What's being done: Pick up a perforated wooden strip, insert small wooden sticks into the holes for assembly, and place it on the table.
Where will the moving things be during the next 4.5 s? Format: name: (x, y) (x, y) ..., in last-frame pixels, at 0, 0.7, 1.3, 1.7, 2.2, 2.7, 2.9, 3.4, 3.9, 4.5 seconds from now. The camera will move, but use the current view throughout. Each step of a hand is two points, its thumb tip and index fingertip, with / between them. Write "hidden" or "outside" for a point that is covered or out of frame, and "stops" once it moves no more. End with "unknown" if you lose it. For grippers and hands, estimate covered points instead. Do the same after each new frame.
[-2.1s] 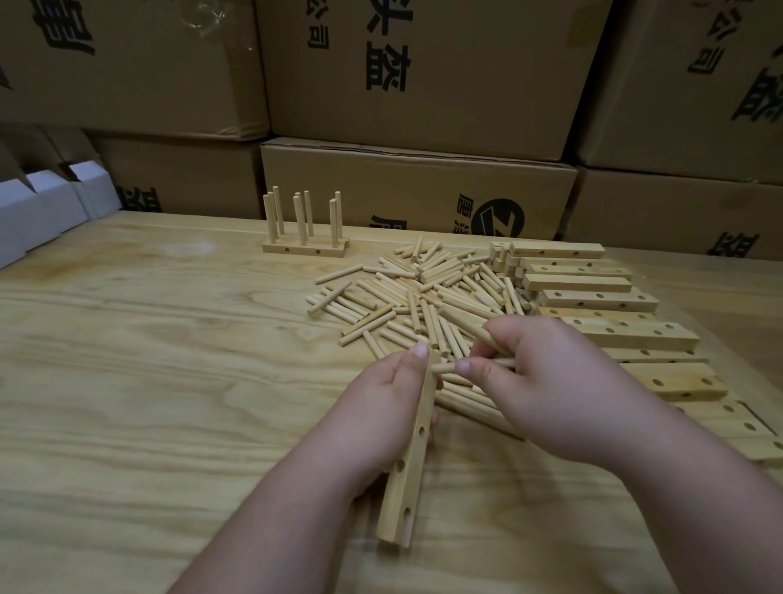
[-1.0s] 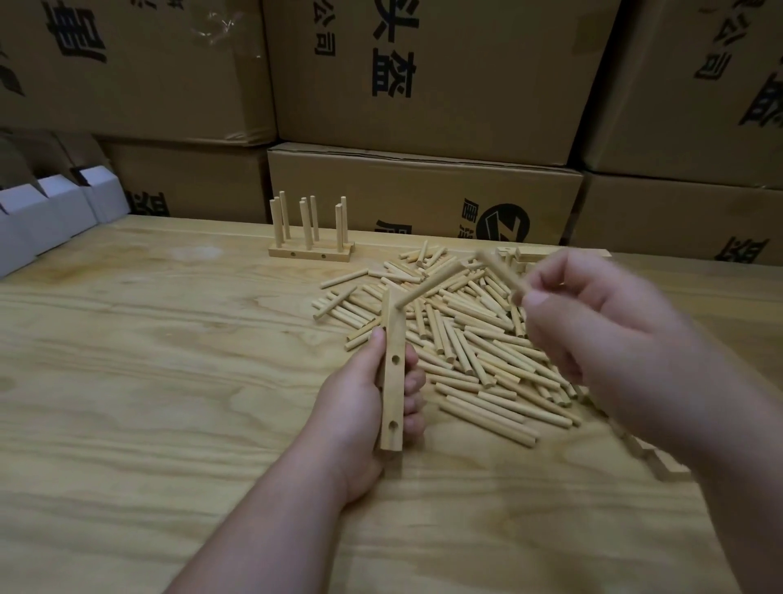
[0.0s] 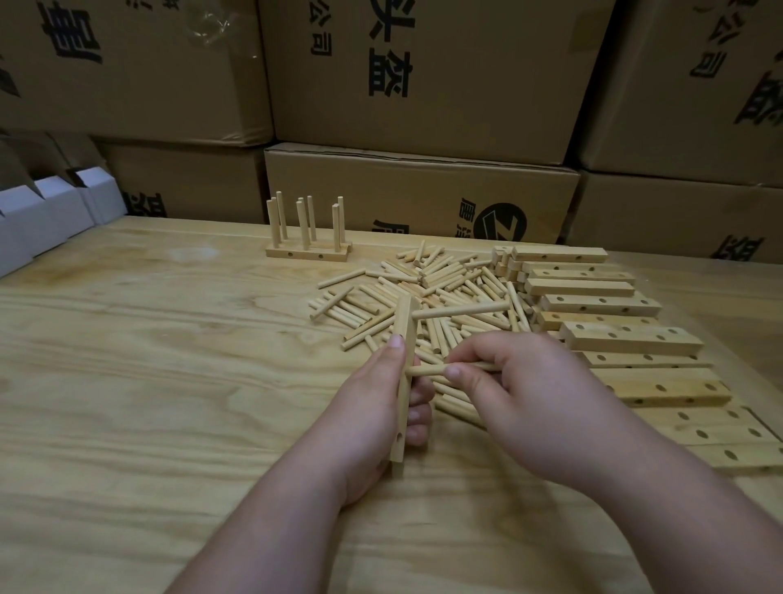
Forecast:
perforated wooden strip: (401, 380) (396, 381) (368, 365) (380, 356) (387, 357) (378, 354) (368, 352) (364, 352) (368, 354) (380, 357)
small wooden stick: (460, 310) (455, 311) (391, 279) (416, 277) (432, 276) (427, 281) (411, 278) (413, 285) (421, 287) (403, 271)
small wooden stick: (453, 369) (446, 372) (401, 326) (426, 323) (441, 331) (431, 336) (418, 332) (419, 339) (425, 343) (422, 321)
small wooden stick: (473, 418) (473, 418) (473, 418) (476, 418) (450, 400) (434, 400) (425, 402) (418, 406) (416, 410) (427, 384)
left hand: (398, 333)/(418, 370) (394, 334)/(415, 366) (363, 340)/(382, 353) (375, 326)/(405, 341) (375, 321)/(410, 343) (366, 323)/(405, 365) (357, 323)/(388, 363) (354, 324)/(390, 374) (358, 322)/(396, 380) (370, 329)/(403, 328)
right hand: (446, 368)/(447, 379) (440, 365)/(435, 375) (463, 362)/(480, 379) (478, 415)/(491, 422) (440, 403)/(444, 402) (424, 397)/(422, 405) (412, 399)/(408, 405) (410, 405)/(402, 408) (410, 409)/(406, 419) (468, 368)/(453, 361)

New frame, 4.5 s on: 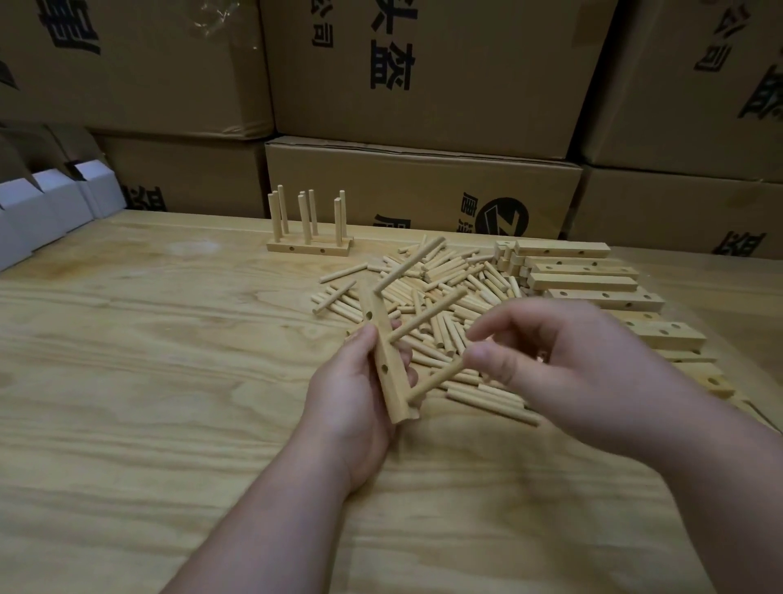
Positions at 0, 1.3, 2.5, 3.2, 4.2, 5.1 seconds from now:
perforated wooden strip: (385, 352) (323, 239) (302, 251) stops
small wooden stick: (409, 265) (293, 169) (267, 218) stops
small wooden stick: (427, 315) (345, 193) (300, 221) stops
small wooden stick: (440, 376) (392, 211) (336, 224) stops
perforated wooden strip: (751, 448) (751, 448) (751, 448) (751, 448) (508, 352) (417, 341)
left hand: (374, 323)/(407, 323) (323, 312)/(321, 293) (342, 318)/(356, 312) (395, 330)/(394, 319) (421, 323)/(433, 337) (383, 316)/(412, 326)
right hand: (476, 361)/(459, 355) (369, 263)/(376, 254) (339, 245)/(347, 249) (690, 402)/(677, 382) (490, 393)/(491, 384) (464, 368)/(489, 374)

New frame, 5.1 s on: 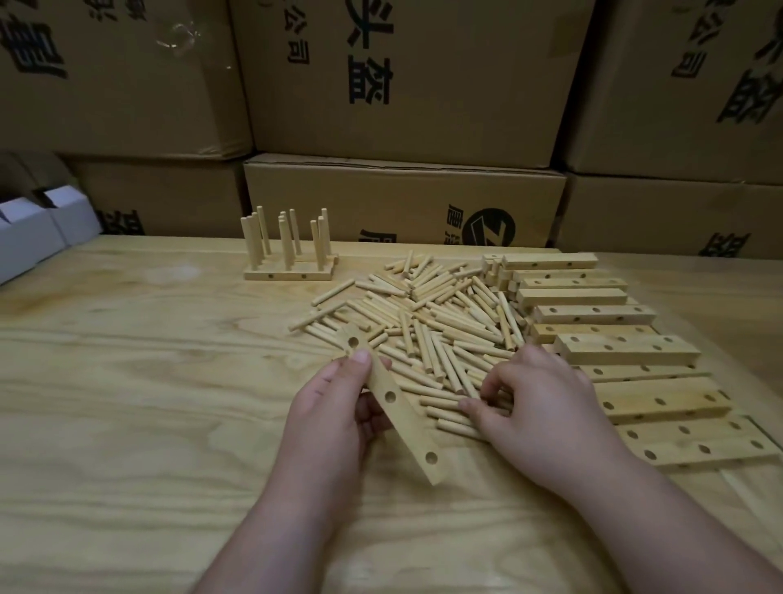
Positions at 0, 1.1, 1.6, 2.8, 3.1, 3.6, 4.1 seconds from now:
perforated wooden strip: (393, 404) (395, 427) (386, 432) (382, 455) (377, 456) stops
small wooden stick: (471, 407) (450, 286) (448, 341) (441, 358) (429, 371) stops
left hand: (365, 351)/(397, 360) (392, 361)/(430, 379) (376, 354)/(405, 370) (387, 362)/(415, 368) (366, 353)/(407, 367) (378, 352)/(408, 369) (380, 354)/(412, 372)
right hand: (454, 397)/(481, 401) (468, 330)/(455, 336) (488, 330)/(488, 306) (473, 349)/(477, 343) (451, 376)/(453, 360) stops

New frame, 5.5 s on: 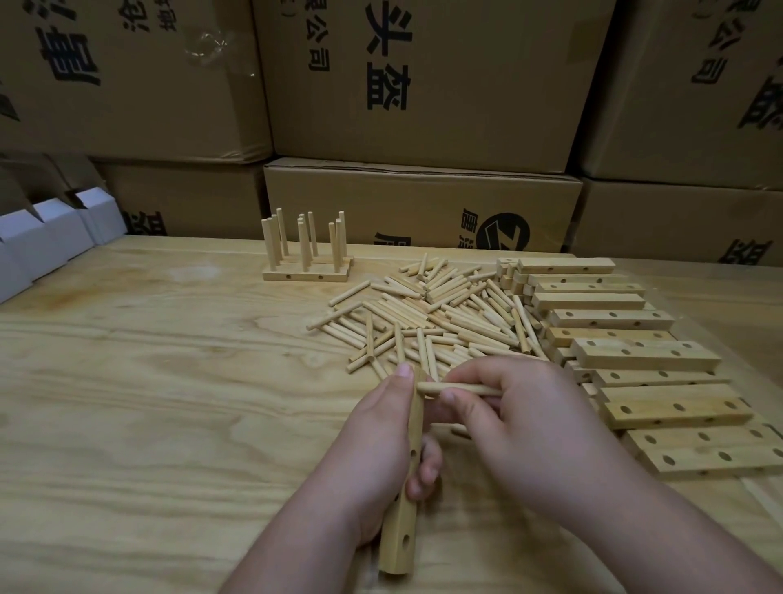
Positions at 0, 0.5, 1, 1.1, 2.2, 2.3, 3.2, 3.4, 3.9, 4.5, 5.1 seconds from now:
perforated wooden strip: (405, 475) (405, 477) (405, 480) (405, 481) (389, 399) (391, 399) (411, 412) (409, 412) (410, 413) (408, 413) (380, 398)
small wooden stick: (462, 389) (464, 390) (465, 392) (468, 392) (400, 302) (407, 302) (461, 325) (457, 330) (467, 335) (470, 338) (389, 304)
small wooden stick: hidden hidden hidden hidden (496, 443) (495, 443) (467, 392) (465, 398) (466, 406) (465, 402) (402, 354)
left hand: (407, 368)/(447, 408) (409, 369)/(448, 410) (411, 368)/(450, 418) (411, 369)/(448, 417) (368, 349)/(405, 375) (371, 349)/(409, 375) (399, 353)/(453, 398) (400, 355)/(444, 388) (401, 357)/(448, 382) (400, 362)/(454, 369) (367, 352)/(405, 358)
right hand: (441, 389)/(436, 394) (447, 389)/(442, 396) (450, 390)/(443, 396) (449, 392)/(443, 396) (490, 443)/(503, 448) (491, 441)/(504, 446) (458, 395)/(462, 406) (453, 401)/(453, 405) (435, 408)/(438, 402) (443, 406)/(444, 421) (481, 382)/(498, 400)

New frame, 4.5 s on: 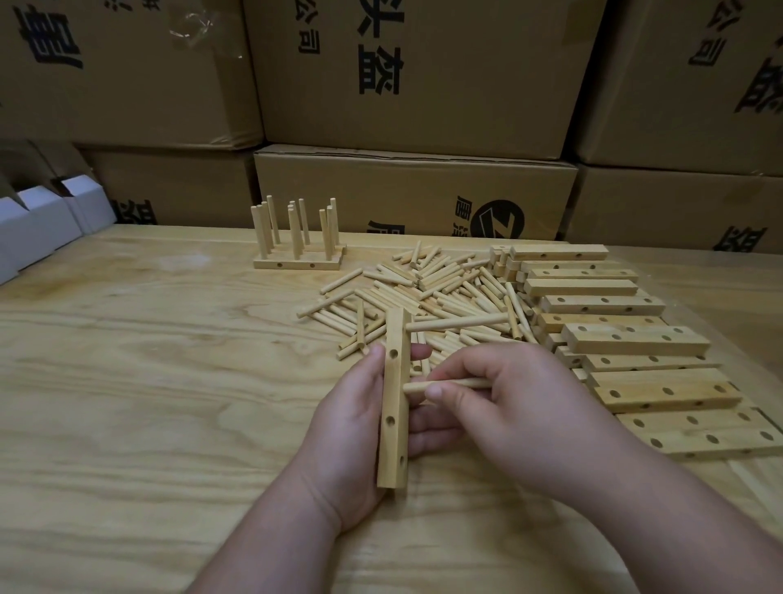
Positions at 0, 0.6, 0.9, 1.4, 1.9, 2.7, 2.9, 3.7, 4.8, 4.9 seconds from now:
perforated wooden strip: (395, 398) (369, 384) (370, 385) (367, 385) (367, 385) (362, 383) (359, 381) (301, 318) (293, 268) (292, 268)
small wooden stick: (458, 322) (377, 290) (386, 292) (384, 295) (395, 297) (395, 299) (392, 296) (280, 242) (259, 238) (258, 238)
small wooden stick: (451, 386) (391, 340) (398, 345) (398, 344) (408, 350) (408, 353) (404, 350) (332, 273) (295, 240) (294, 240)
small wooden stick: (477, 408) (477, 408) (473, 408) (438, 416) (439, 427) (423, 421) (420, 420) (383, 301) (330, 240) (330, 240)
left hand: (386, 346)/(442, 354) (355, 338)/(393, 344) (359, 339)/(391, 350) (355, 339)/(390, 344) (357, 336)/(390, 341) (350, 330)/(388, 333) (347, 329)/(385, 331) (289, 317)/(292, 298) (302, 332)/(323, 326) (306, 334)/(332, 332)
right hand: (430, 390)/(430, 405) (469, 367)/(486, 385) (475, 410)/(481, 414) (450, 422)/(447, 419) (435, 440)/(428, 422) (402, 421)/(397, 421) (400, 422)/(399, 431) (361, 349)/(363, 360) (330, 264)/(340, 275) (329, 264)/(339, 273)

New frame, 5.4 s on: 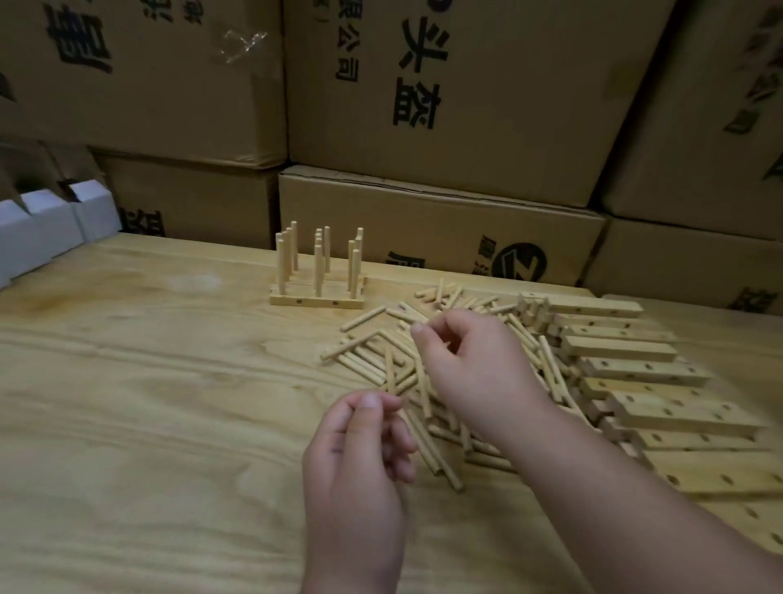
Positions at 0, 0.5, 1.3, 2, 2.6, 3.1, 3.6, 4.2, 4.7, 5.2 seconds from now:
perforated wooden strip: outside outside outside outside outside outside outside outside outside (534, 560)
small wooden stick: hidden (661, 550) (661, 550) (609, 527) (577, 513) (579, 499) (579, 489) (567, 497) (566, 505) (538, 401)
left hand: (366, 396)/(409, 411) (408, 404)/(449, 430) (408, 405)/(451, 435) (480, 432)/(467, 401) (465, 421)/(470, 418) (461, 410)/(501, 427) (479, 425)/(500, 452) (484, 413)/(491, 488) (502, 435)/(502, 499) (427, 394)/(482, 442)
right hand: (413, 324)/(420, 349) (724, 484)/(736, 498) (623, 550)/outside (541, 505)/(558, 484) (554, 498)/(554, 494) (542, 482)/(546, 482) (537, 460)/(531, 466) (523, 465)/(526, 488) (525, 465)/(527, 518) (621, 374)/(589, 406)

